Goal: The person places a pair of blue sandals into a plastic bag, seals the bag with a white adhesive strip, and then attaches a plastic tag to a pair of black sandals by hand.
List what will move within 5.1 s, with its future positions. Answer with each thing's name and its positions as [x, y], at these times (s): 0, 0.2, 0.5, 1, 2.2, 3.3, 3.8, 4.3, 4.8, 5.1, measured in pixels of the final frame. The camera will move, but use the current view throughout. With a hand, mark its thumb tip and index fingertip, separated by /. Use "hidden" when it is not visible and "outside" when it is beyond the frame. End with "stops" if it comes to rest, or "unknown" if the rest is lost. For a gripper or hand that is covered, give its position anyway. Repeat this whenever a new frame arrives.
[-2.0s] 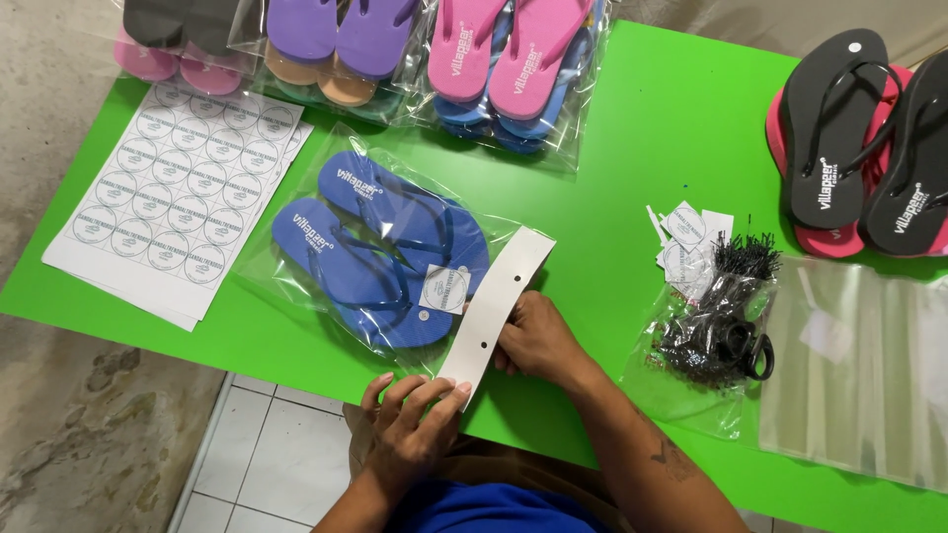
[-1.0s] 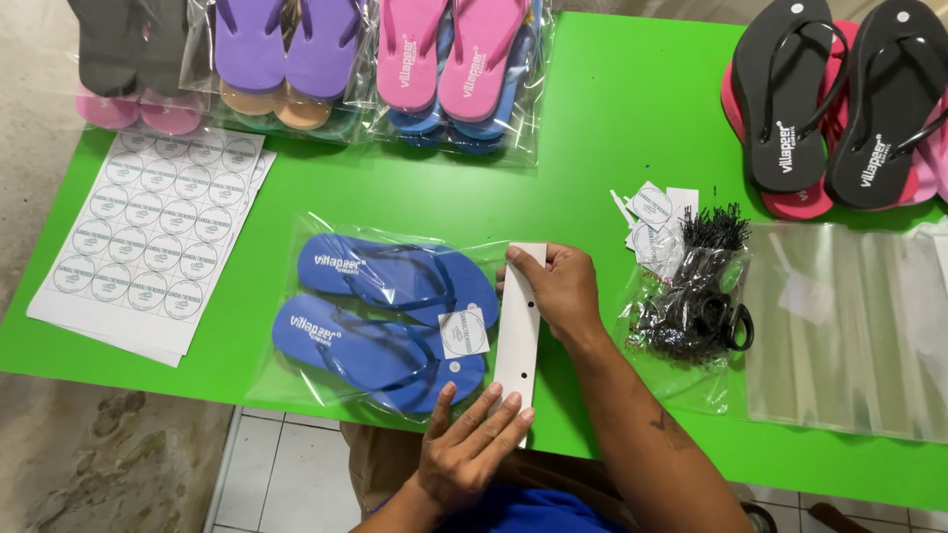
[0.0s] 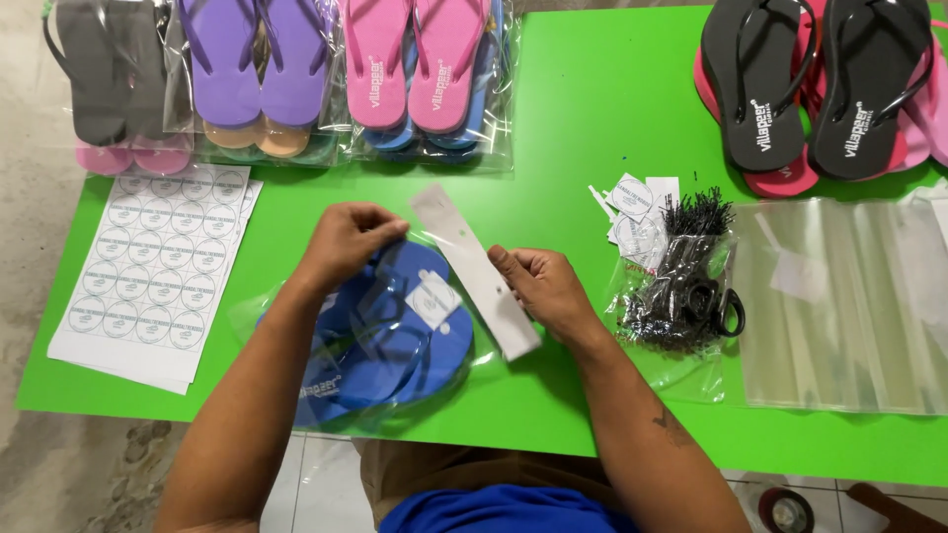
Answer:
blue sandals in clear plastic bag: [388, 326] [387, 345] [412, 361] [439, 341] [452, 346] [441, 336] [440, 333] [429, 324] [417, 326] [416, 328]
left hand: [406, 229]/[404, 226] [359, 242]/[352, 247] [374, 236]/[373, 252] [361, 229]/[370, 253] [517, 203]/[507, 212] [323, 237]/[326, 257] [343, 227]/[338, 242] [320, 220]/[326, 235] [266, 419]/[275, 416] [332, 479]/[364, 457]
right hand: [495, 249]/[490, 277] [485, 260]/[485, 258] [493, 238]/[498, 239] [506, 226]/[501, 236] [527, 364]/[532, 329] [505, 478]/[487, 482] [352, 471]/[331, 485] outside [495, 309]/[516, 269] [472, 270]/[478, 265]

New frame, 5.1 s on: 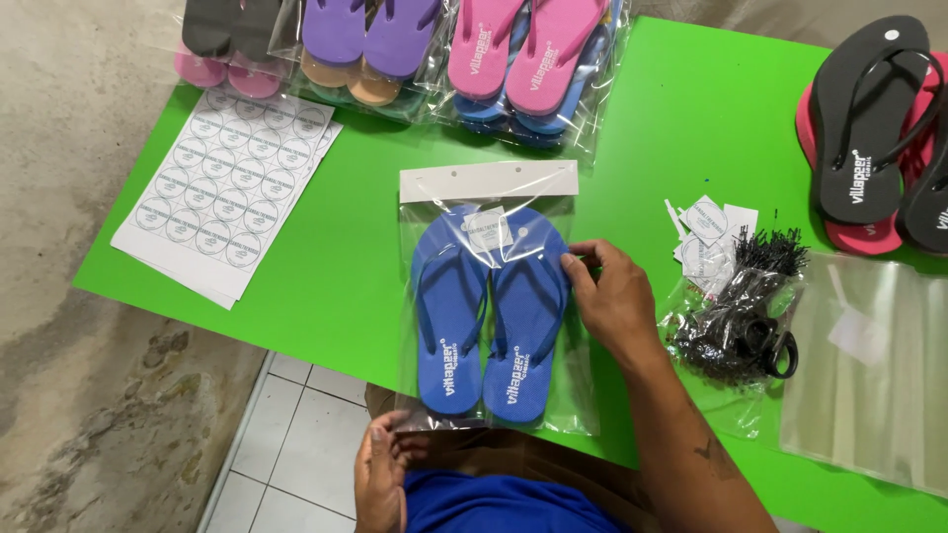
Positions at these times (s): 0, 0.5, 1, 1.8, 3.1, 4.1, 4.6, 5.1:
blue sandals in clear plastic bag: [490, 302] [429, 346] [424, 355] [710, 112] [704, 97] stops
left hand: [377, 428]/[405, 415] [402, 422]/[389, 398] [388, 441]/[383, 429] [674, 206]/[663, 197] [614, 259]/[638, 238] [695, 229]/[676, 174] [679, 227]/[667, 173] [672, 226]/[663, 170]
right hand: [566, 257]/[568, 255] [515, 342]/[525, 335] [580, 424]/[574, 412] [667, 429]/[667, 425] [811, 244]/[812, 248] [781, 165]/[792, 169] [670, 8]/outside outside/[729, 0]

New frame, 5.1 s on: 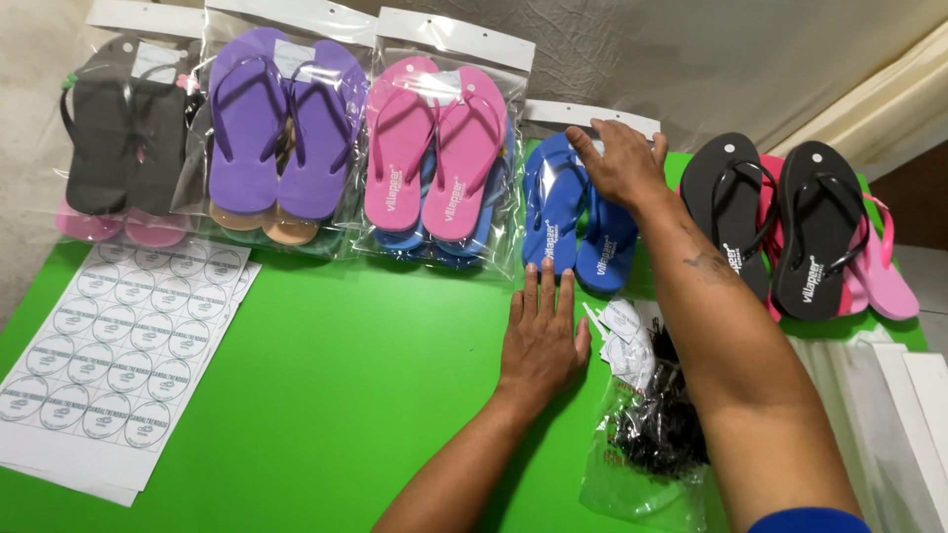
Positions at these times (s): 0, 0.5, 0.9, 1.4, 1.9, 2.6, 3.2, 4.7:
black sandal: [726, 207] [726, 207] [726, 207] [726, 207] [726, 207] [735, 210] [760, 193] [672, 313]
black sandal: [816, 230] [816, 230] [816, 230] [816, 230] [816, 230] [831, 196] [823, 157] [581, 320]
left hand: [586, 322]/[567, 272] [593, 322]/[577, 270] [604, 350]/[600, 326] [620, 375]/[611, 357] [608, 378]/[605, 368] [598, 373]/[597, 369] [607, 375]/[600, 365] [538, 304]/[565, 324]
right hand: [568, 125]/[592, 122] outside/[819, 265] [826, 323]/[784, 322] [795, 318]/[778, 328] [765, 325]/[763, 328] [761, 207]/[813, 204] [834, 187]/[840, 218] [675, 312]/[638, 299]

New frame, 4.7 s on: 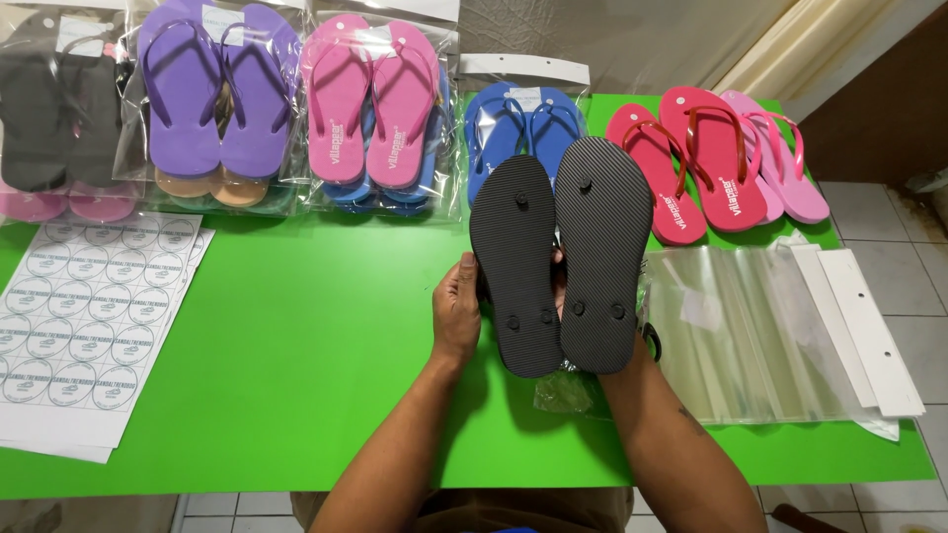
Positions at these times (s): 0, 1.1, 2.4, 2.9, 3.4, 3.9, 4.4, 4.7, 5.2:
black sandal: [603, 252] [409, 344] [374, 326] [378, 317] [375, 304] stops
black sandal: [517, 266] [438, 302] [471, 317] [452, 305] stops
left hand: [470, 251]/[499, 269] [317, 391]/[381, 340] [364, 352]/[360, 351] [402, 380]/[357, 350] [442, 417]/[408, 375] [433, 416]/[409, 375] [448, 329]/[458, 295] [456, 326]/[450, 288] [455, 328]/[449, 299]
right hand: [606, 251]/[572, 243] [463, 316]/[472, 320] [499, 318]/[501, 299] [477, 342]/[500, 295] [440, 396]/[436, 348] [440, 400]/[432, 353] [452, 394]/[442, 375] [451, 391]/[447, 375] [466, 382]/[461, 370]

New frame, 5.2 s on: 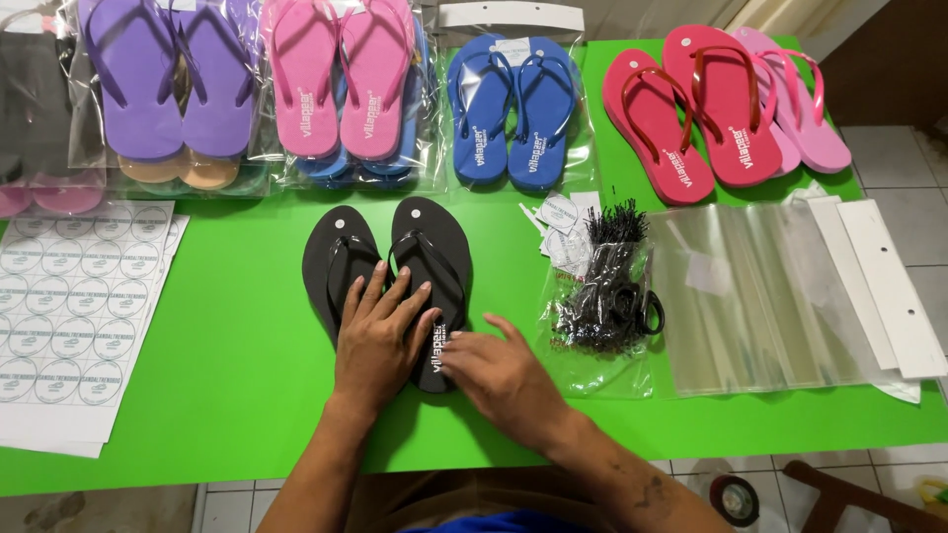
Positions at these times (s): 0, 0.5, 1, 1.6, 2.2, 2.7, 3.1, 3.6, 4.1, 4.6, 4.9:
thin black plastic tag fastener: hidden hidden hidden hidden hidden hidden hidden hidden hidden [634, 204] [664, 151]
left hand: [434, 315]/[426, 285] [412, 316]/[418, 302] [645, 341]/[631, 277] [638, 342]/[620, 277] [637, 345]/[620, 279] [637, 344]/[619, 280] [637, 347]/[625, 284] [637, 348]/[624, 286] [642, 352]/[630, 291] stops
right hand: [445, 373]/[439, 361] [668, 193]/[663, 187] [653, 203]/[644, 192] [630, 216]/[637, 208] [643, 205]/[638, 210] [623, 200]/[637, 206] [644, 190]/[645, 199] [674, 183]/[671, 189] [672, 177]/[673, 184] [652, 175]/[651, 179] [710, 111]/[703, 117]

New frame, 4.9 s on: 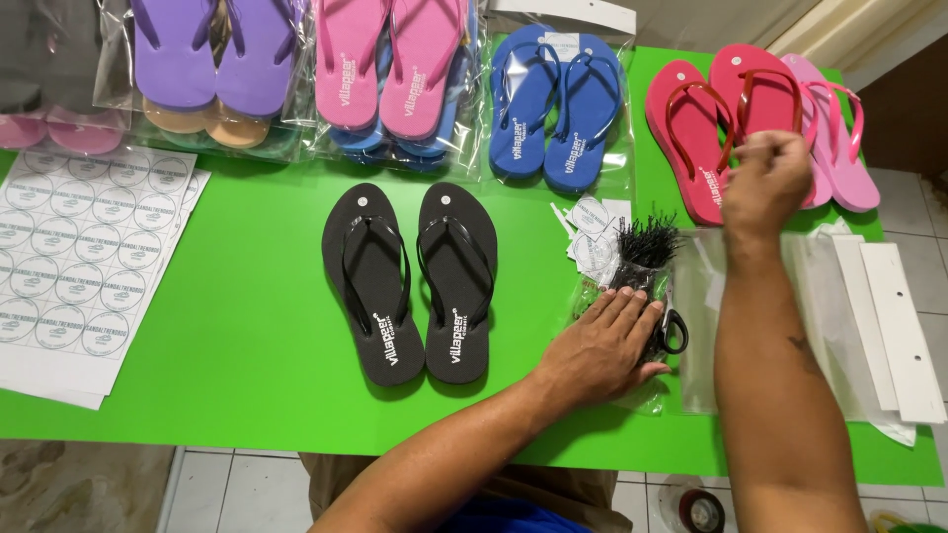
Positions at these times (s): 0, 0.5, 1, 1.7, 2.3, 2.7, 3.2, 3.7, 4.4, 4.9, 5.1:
thin black plastic tag fastener: [711, 169] [693, 202] [586, 271] [513, 259] [483, 264] [470, 267] [456, 270] [412, 275] stops
left hand: [669, 373]/[659, 303] [672, 375]/[673, 310] [487, 337]/[509, 327] [410, 283]/[400, 265] [414, 284]/[400, 257] [412, 279]/[408, 264] [400, 268]/[391, 269] [405, 278]/[401, 270] stops
right hand: [765, 135]/[757, 141] [736, 180]/[730, 187] [650, 263]/[645, 266] [547, 252]/[548, 256] [524, 255]/[519, 261] [517, 259]/[514, 264] [515, 262]/[512, 265] [438, 265]/[436, 265] [417, 273]/[416, 270] stops

